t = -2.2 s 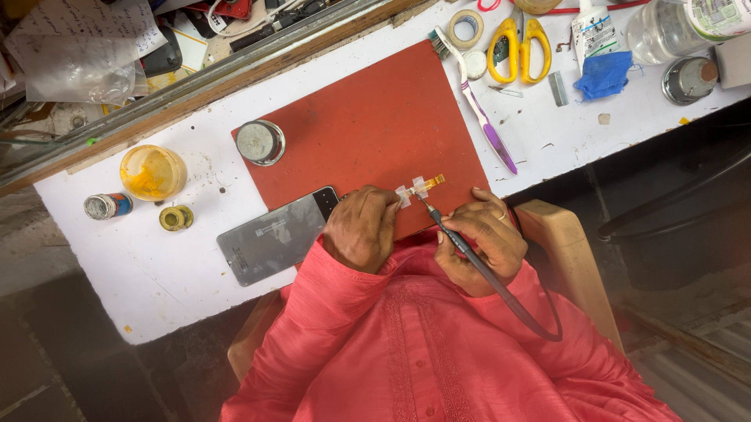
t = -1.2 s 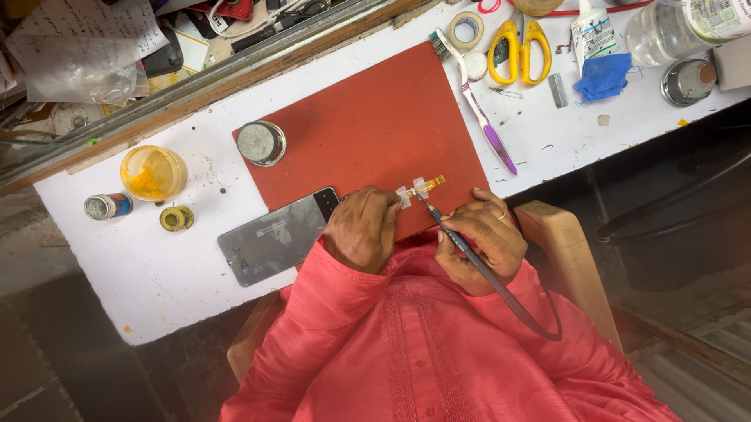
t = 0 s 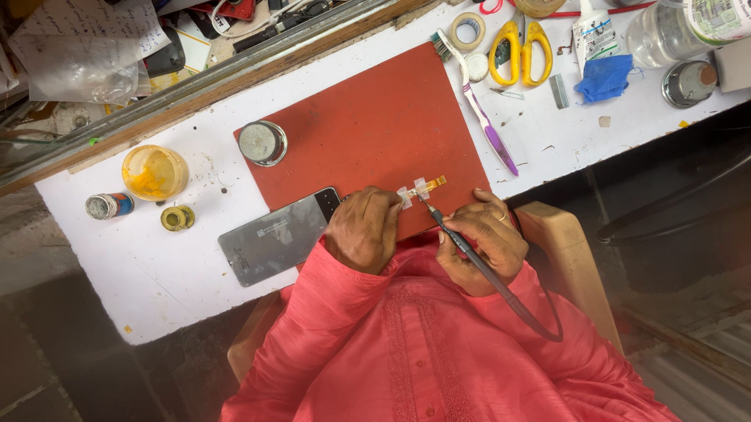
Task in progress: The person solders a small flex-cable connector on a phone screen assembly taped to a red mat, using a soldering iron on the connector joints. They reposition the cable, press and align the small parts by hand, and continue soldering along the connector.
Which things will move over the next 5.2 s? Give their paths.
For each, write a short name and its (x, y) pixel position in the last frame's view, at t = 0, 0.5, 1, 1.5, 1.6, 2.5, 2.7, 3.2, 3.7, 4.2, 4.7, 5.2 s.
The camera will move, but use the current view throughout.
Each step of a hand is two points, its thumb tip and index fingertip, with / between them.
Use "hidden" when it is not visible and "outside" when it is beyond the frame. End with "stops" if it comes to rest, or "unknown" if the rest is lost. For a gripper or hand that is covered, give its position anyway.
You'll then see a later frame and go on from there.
black soldering iron: (462, 244) (463, 244) (464, 244) (470, 243) (471, 241) (467, 243) (467, 245) (495, 249) (493, 253) (481, 252) stops
left hand: (397, 204)/(393, 204) (398, 205)/(393, 202) (399, 204)/(393, 203) (397, 204)/(393, 202) (397, 204)/(392, 202) (395, 203)/(391, 202) (395, 206)/(393, 205) (416, 219)/(412, 215) (420, 212)/(416, 214) stops
right hand: (443, 231)/(448, 220) (444, 232)/(448, 220) (446, 231)/(448, 219) (450, 228)/(457, 218) (451, 228)/(457, 217) (447, 232)/(454, 219) (449, 234)/(453, 221) (479, 237)/(486, 229) (478, 243)/(486, 237) (465, 242)/(471, 233) stops

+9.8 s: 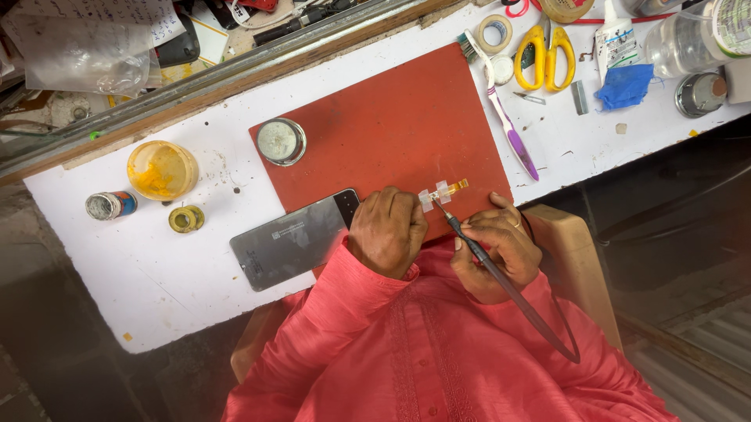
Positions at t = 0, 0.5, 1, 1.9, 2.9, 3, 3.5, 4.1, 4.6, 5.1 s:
black soldering iron: (476, 249) (478, 248) (477, 248) (473, 247) (473, 246) (473, 246) (485, 241) (489, 241) (489, 240) (496, 238)
left hand: (416, 209)/(410, 210) (415, 207)/(410, 209) (413, 206)/(409, 208) (412, 206)/(407, 207) (411, 202)/(406, 206) (411, 202)/(406, 206) (408, 206)/(405, 205) (401, 196)/(397, 194) (398, 190)/(394, 186) (390, 179)/(382, 175)
right hand: (460, 239)/(466, 230) (459, 238)/(466, 230) (460, 236)/(466, 228) (455, 235)/(463, 226) (454, 234)/(461, 225) (456, 234)/(463, 225) (466, 228)/(475, 221) (468, 225)/(477, 221) (469, 225)/(479, 221) (474, 223)/(487, 218)

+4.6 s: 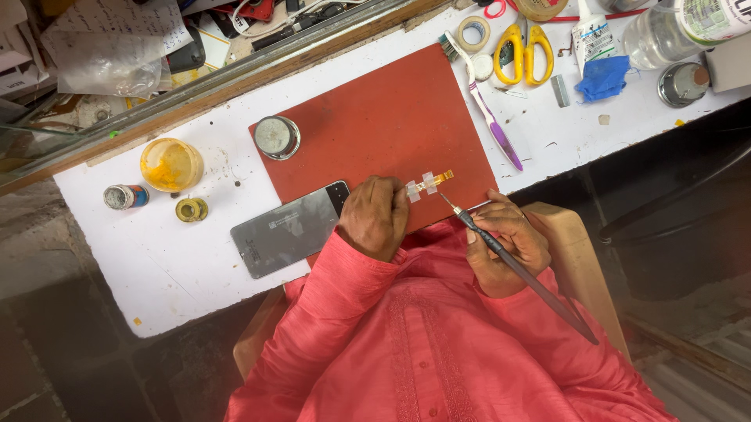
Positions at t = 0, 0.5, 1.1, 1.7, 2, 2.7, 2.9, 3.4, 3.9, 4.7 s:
black soldering iron: (488, 239) (496, 237) (523, 193) (446, 92) stops
white glue tube: (593, 39) (593, 39) (593, 39) (593, 39) (593, 39) (593, 39) (585, 34) (626, 26) (591, 28) (586, 23)
crumpled blue cloth scrap: (602, 77) (602, 77) (602, 77) (602, 77) (602, 77) (602, 77) (593, 68) (640, 73) (617, 70) (589, 66)
left hand: (400, 193)/(396, 188) (392, 183)/(384, 179) (383, 174)/(377, 172) (384, 169)/(378, 166) (388, 175)/(382, 169) (388, 170)/(381, 167) (386, 167)/(379, 164) (378, 165)/(374, 162) (382, 166)/(376, 162) (389, 160)/(383, 157)
right hand: (470, 227)/(479, 221) (475, 224)/(487, 218) (526, 186)/(521, 167) (428, 80)/(401, 102) (542, 105)/(543, 98) (566, 84)/(574, 54) (540, 39)/outside (608, 2)/outside (580, 23)/outside (560, 26)/(563, 10)

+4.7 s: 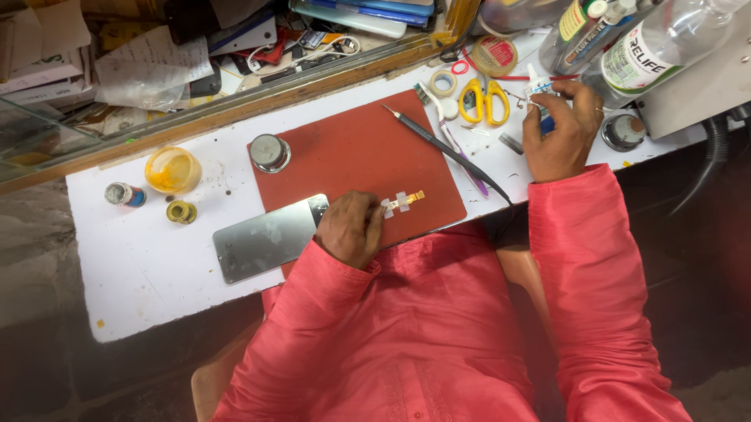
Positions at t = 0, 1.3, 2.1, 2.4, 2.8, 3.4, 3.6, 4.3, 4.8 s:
small metal scalpel blade: (476, 139) (476, 139) (571, 191) (463, 246) (410, 219) (401, 211) (396, 215) (394, 212) hidden
right hand: (529, 104)/(530, 91) (529, 193)/(503, 168) (569, 202)/(574, 194) (473, 258)/(476, 243) (422, 232)/(425, 225) (409, 227)/(407, 215) (404, 227)/(401, 215) (403, 222)/(397, 211) (402, 221)/(398, 213)

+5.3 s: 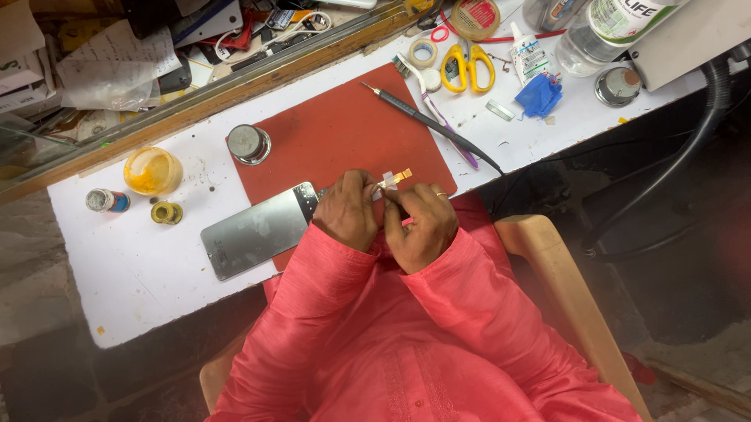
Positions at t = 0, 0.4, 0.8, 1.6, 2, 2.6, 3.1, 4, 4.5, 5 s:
black soldering iron: (410, 110) (410, 110) (410, 110) (410, 110) (410, 110) (410, 110) (410, 110) (410, 110) (410, 110) (423, 126)
small metal scalpel blade: hidden hidden hidden hidden hidden (398, 189) (512, 123) (511, 133) stops
thin solder wire: hidden hidden hidden hidden hidden (354, 178) (360, 183) (392, 259) (400, 259) (408, 264)
left hand: (370, 185)/(367, 184) (368, 185)/(366, 183) (368, 185)/(364, 183) (374, 189)/(372, 186) (372, 175)/(369, 173) (350, 175)/(349, 174) (355, 185)/(356, 184) (391, 257)/(385, 255) (387, 261)/(382, 259) (396, 263)/(391, 261)
right hand: (395, 202)/(389, 196) (394, 200)/(390, 195) (394, 201)/(388, 196) (392, 203)/(389, 199) (394, 203)/(388, 197) (403, 196)/(402, 187) (512, 123)/(522, 114) (399, 266)/(392, 259) (414, 260)/(412, 260) (485, 182)/(495, 163)

